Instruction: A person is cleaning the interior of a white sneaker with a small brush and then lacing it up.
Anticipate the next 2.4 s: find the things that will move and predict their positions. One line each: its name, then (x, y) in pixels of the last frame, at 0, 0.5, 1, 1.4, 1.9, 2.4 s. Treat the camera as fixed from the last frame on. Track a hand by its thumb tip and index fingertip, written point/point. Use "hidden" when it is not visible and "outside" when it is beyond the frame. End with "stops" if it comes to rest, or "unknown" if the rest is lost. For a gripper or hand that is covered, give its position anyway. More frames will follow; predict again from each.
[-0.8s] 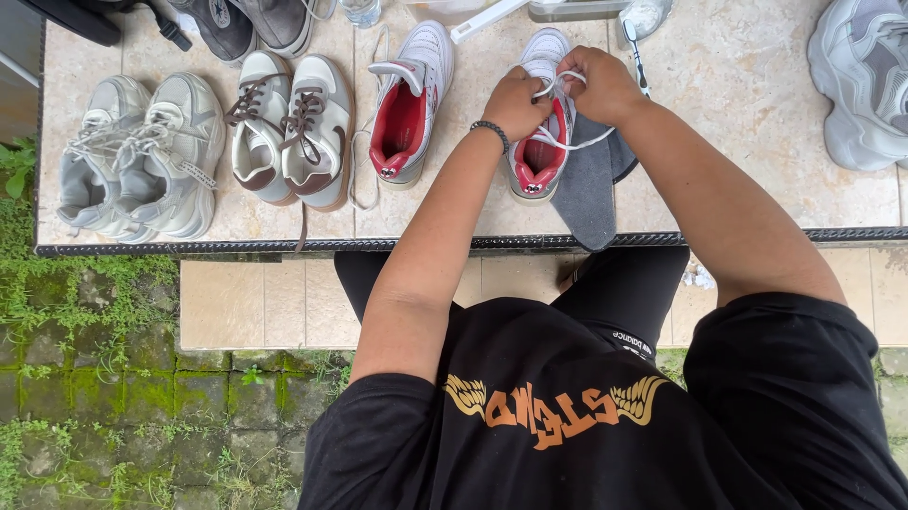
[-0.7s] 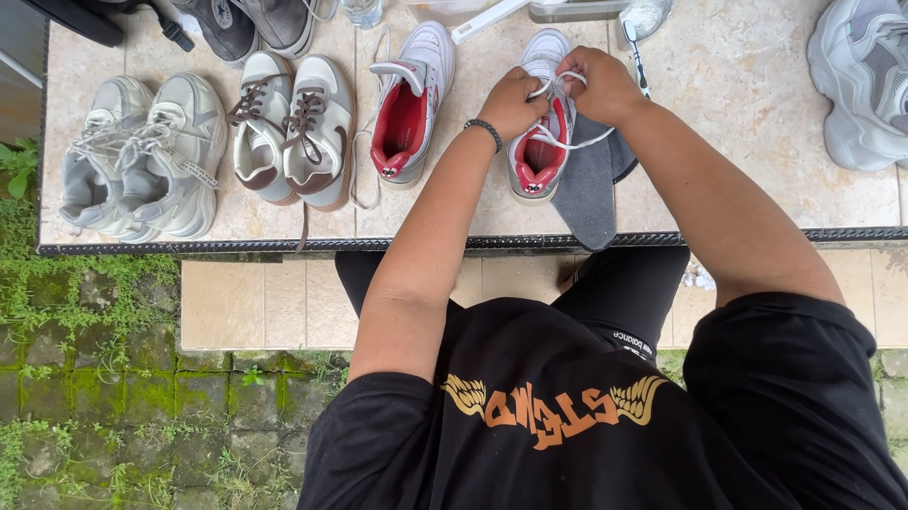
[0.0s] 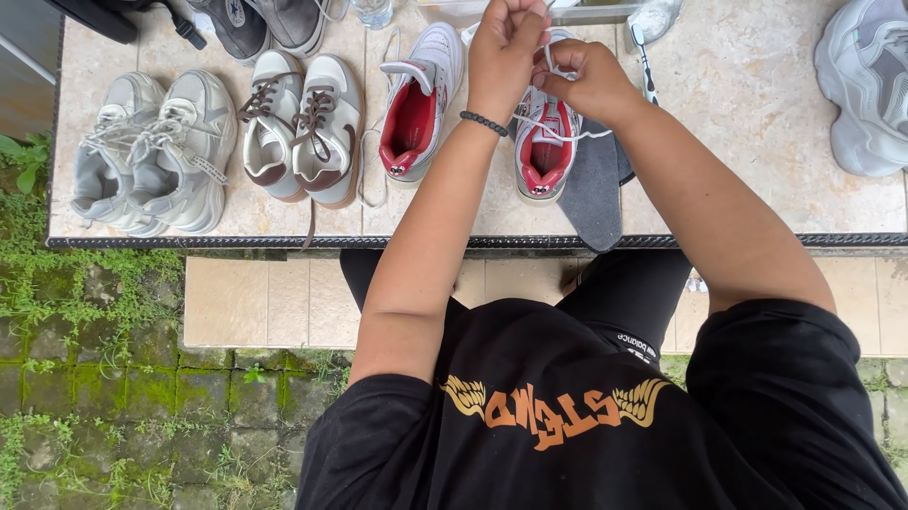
white shoelace: (548, 85) (569, 87) (571, 91) (561, 88) (559, 92) (557, 94)
left hand: (539, 10)/(542, 9) (529, 22)/(522, 10) (553, 89)/(524, 75) (545, 91)/(523, 80) (545, 94)/(523, 80) (544, 109)/(522, 77)
right hand: (534, 78)/(539, 80) (574, 48)/(566, 53) (563, 24)/(555, 27) (528, 53)/(542, 51) (522, 58)/(538, 52) (520, 61)/(537, 52)

